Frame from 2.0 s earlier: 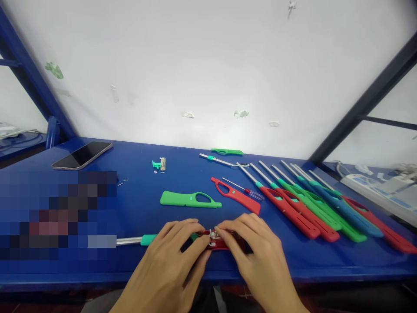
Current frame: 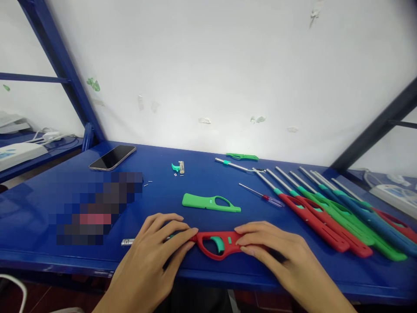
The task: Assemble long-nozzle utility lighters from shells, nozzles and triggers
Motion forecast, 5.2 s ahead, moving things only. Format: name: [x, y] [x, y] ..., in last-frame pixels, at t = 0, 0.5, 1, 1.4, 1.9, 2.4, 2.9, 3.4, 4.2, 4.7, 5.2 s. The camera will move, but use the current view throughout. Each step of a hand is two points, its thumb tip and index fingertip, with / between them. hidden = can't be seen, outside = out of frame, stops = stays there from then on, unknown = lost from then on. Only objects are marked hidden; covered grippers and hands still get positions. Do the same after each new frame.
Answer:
red lighter body with metal nozzle and green trigger: [205, 243] [205, 245] [205, 244] [205, 244] [205, 245] [204, 243] [207, 245] [212, 240] [216, 240] stops
red lighter shell cover half: [231, 242] [232, 243] [231, 242] [231, 242] [231, 242] [230, 241] [234, 246] [238, 240] [241, 240] [242, 241] [244, 243]
left hand: [187, 240]/[200, 232] [185, 240]/[199, 233] [186, 240]/[200, 234] [185, 241]/[200, 234] [185, 240]/[200, 234] [185, 241]/[199, 237] [186, 234]/[201, 238] [197, 234]/[213, 221] [202, 235]/[220, 227] [203, 243]/[224, 243] [207, 245]/[227, 246]
right hand: [243, 248]/[235, 251] [244, 247]/[233, 248] [244, 245]/[232, 244] [244, 245]/[232, 246] [244, 243]/[231, 244] [241, 245]/[227, 240] [236, 245]/[228, 232] [239, 250]/[236, 238] [240, 252]/[231, 235] [240, 252]/[232, 235] [244, 255]/[233, 242]

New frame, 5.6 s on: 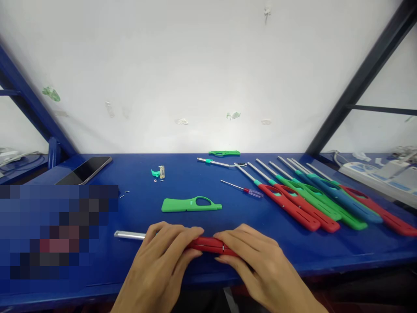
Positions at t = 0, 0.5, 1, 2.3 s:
left hand: [191, 240]/[203, 235] [190, 241]/[205, 235] [193, 242]/[204, 240] [179, 235]/[193, 221]
right hand: [220, 255]/[211, 241] [221, 256]/[213, 240] [217, 250]/[213, 250] [216, 252]/[211, 238]

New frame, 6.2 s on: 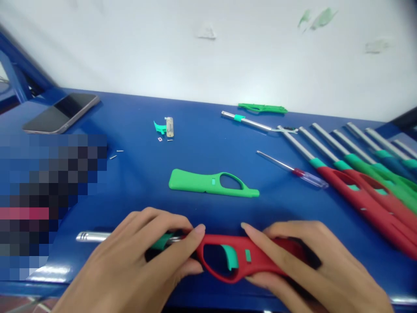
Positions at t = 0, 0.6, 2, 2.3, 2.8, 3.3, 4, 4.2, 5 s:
red lighter body with metal nozzle and green trigger: [210, 254] [216, 267] [225, 272] [221, 257] [218, 257] [216, 257] [218, 257] stops
red lighter shell cover half: [251, 256] [265, 269] [268, 286] [259, 265] [269, 259] [270, 248] [294, 234] [293, 235] [289, 232]
left hand: [188, 262]/[207, 242] [215, 289]/[225, 265] [211, 259]/[230, 258] [223, 268]/[228, 236] [220, 253]/[228, 208] [220, 265]/[209, 204] [185, 239]/[207, 234] [175, 234]/[207, 234] [183, 233]/[207, 238]
right hand: [257, 266]/[244, 227] [267, 261]/[269, 251] [243, 291]/[247, 252] [249, 278]/[242, 243] [265, 271]/[254, 244] [284, 255]/[277, 250] [308, 246]/[289, 222] [305, 245]/[287, 223] [294, 240]/[280, 219]

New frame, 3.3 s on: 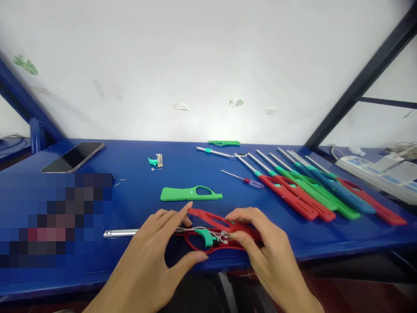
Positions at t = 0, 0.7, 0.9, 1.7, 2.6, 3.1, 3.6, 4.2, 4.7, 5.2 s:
red lighter shell cover half: [226, 224] [236, 211] [235, 211] [235, 212] [235, 213] [234, 213] stops
left hand: [199, 247]/[189, 206] [173, 228]/[188, 226] [167, 226]/[189, 228] [172, 223]/[189, 229] [184, 227]/[185, 233] [186, 226]/[188, 226] [185, 222]/[189, 222] [185, 224]/[188, 224] [176, 221]/[189, 223] [169, 222]/[190, 225]
right hand: [232, 225]/[227, 221] [242, 215]/[233, 206] [240, 215]/[232, 206] [237, 216]/[230, 206] stops

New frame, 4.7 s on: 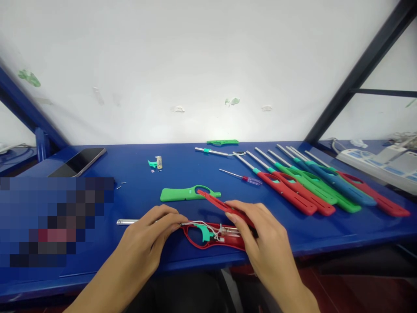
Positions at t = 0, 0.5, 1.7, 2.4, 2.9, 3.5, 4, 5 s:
left hand: [175, 220]/[189, 222] [169, 222]/[189, 223] [173, 218]/[185, 223] [181, 232]/[193, 214] [181, 229]/[197, 225] [183, 227]/[195, 225] [184, 230]/[195, 234] [184, 233]/[195, 232]

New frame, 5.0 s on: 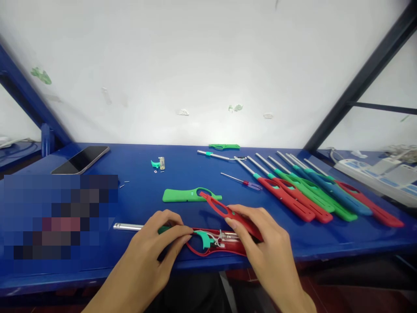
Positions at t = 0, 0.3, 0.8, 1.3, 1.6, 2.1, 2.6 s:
red lighter shell cover half: [233, 217] [230, 241] [223, 237] [224, 239] [219, 243] stops
left hand: [186, 233]/[196, 233] [184, 232]/[189, 229] [186, 230]/[194, 218] [183, 230]/[193, 222] [182, 231]/[194, 222] [182, 247]/[197, 227] [189, 244]/[199, 230]
right hand: [233, 219]/[230, 210] [225, 247]/[223, 233] [220, 246]/[213, 233] [224, 250]/[215, 236] [219, 253]/[211, 237] stops

